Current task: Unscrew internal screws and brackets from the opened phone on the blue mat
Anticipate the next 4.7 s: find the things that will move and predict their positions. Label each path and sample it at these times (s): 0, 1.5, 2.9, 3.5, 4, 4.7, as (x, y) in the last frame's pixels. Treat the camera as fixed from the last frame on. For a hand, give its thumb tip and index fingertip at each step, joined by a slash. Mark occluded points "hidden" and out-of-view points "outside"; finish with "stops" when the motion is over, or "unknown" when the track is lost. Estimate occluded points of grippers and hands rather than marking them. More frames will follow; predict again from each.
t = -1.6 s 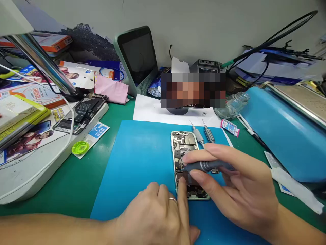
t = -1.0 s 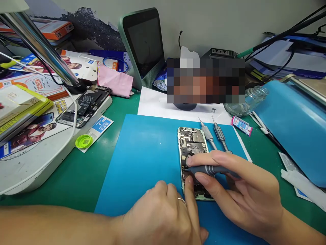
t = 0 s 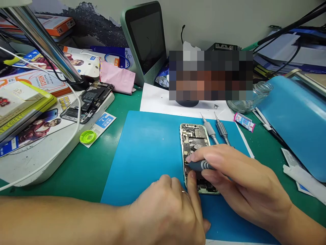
dark grey precision screwdriver: (201, 165) (210, 164) (204, 156) (224, 150) (248, 134) (225, 124)
left hand: (206, 210)/(186, 189) (207, 208)/(192, 193) (206, 210)/(190, 182) (204, 211)/(195, 176) (203, 208)/(194, 177) (211, 216)/(194, 174)
right hand: (204, 170)/(201, 151) (206, 167)/(206, 142) (198, 164)/(210, 136) (212, 155)/(242, 125) (234, 140)/(285, 111) (210, 130)/(237, 111)

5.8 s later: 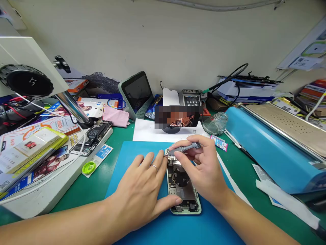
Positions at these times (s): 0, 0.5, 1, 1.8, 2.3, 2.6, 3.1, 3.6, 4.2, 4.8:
dark grey precision screwdriver: (184, 148) (188, 146) (168, 160) (165, 159) (184, 143) (185, 144) (185, 144) (178, 154) (183, 149) (188, 147)
left hand: (182, 199)/(167, 159) (190, 217)/(172, 170) (196, 240)/(191, 218) (191, 232)/(182, 215) (166, 173)/(156, 168) (166, 171)/(156, 153) (162, 167)/(158, 157) (160, 156)/(157, 156) (148, 149)/(142, 156) (177, 203)/(165, 211)
right hand: (177, 152)/(186, 141) (180, 149)/(189, 138) (170, 157)/(170, 154) (168, 157)/(168, 155) (183, 141)/(185, 140) (183, 142)/(186, 141) (184, 142)/(187, 141) (181, 153)/(183, 150) (185, 149)/(187, 146) (187, 146)/(189, 136)

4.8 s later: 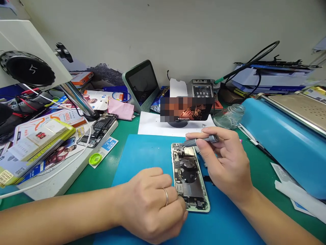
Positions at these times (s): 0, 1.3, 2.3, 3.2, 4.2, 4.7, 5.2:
dark grey precision screwdriver: (198, 142) (193, 188) (185, 191) (186, 184) (182, 192) (182, 191) (182, 189)
left hand: (184, 201)/(171, 207) (185, 231)/(161, 232) (193, 240)/(183, 213) (190, 237)/(187, 209) (190, 234)/(172, 228) stops
right hand: (197, 141)/(200, 130) (191, 194)/(188, 176) (191, 198)/(179, 187) (187, 190)/(183, 171) (186, 198)/(179, 193) (186, 197)/(180, 195) (186, 193)/(177, 183)

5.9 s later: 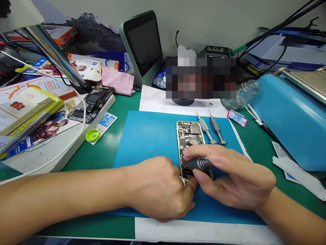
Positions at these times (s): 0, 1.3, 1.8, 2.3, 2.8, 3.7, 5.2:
dark grey precision screwdriver: (199, 164) (243, 158) (249, 148) (244, 142) (215, 144) (211, 148) (219, 141)
left hand: (193, 199)/(181, 193) (194, 162)/(194, 160) (165, 128)/(156, 136) (165, 136)/(158, 138) (185, 163)/(175, 168) (187, 168)/(181, 170) (185, 157)/(181, 163)
right hand: (199, 167)/(198, 159) (218, 165)/(270, 146) (227, 153)/(285, 127) (228, 146)/(274, 124) (206, 150)/(215, 132) (205, 151)/(215, 133) (215, 145)/(230, 127)

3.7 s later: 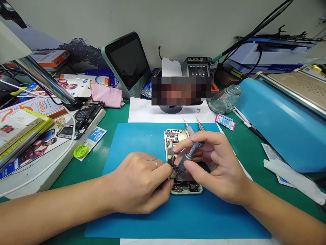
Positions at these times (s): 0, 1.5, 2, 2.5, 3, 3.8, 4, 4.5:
dark grey precision screwdriver: (188, 157) (195, 149) stops
left hand: (171, 178)/(167, 181) (169, 167)/(166, 173) (156, 144)/(154, 149) (154, 136)/(153, 138) (154, 136)/(154, 137) (158, 145)/(158, 145) (158, 146)/(157, 146) (160, 148)/(155, 152)
right hand: (186, 160)/(189, 143) (194, 154)/(201, 136) (193, 154)/(200, 135) (193, 153)/(200, 136) (191, 154)/(197, 137) (191, 150)/(198, 134) stops

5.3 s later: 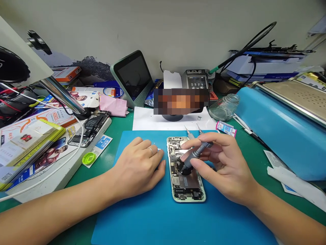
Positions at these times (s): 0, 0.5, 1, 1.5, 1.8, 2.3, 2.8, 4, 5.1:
square silver SIM card reader: (176, 181) (176, 181) (175, 181) (175, 182) (174, 180) hidden hidden (167, 164) hidden
left hand: (165, 158)/(161, 160) (172, 177)/(170, 177) (178, 186)/(174, 174) (179, 184)/(177, 176) (177, 181)/(172, 178) (157, 157)/(152, 161) (158, 157)/(154, 160) (166, 166)/(162, 168) (159, 157)/(153, 163)

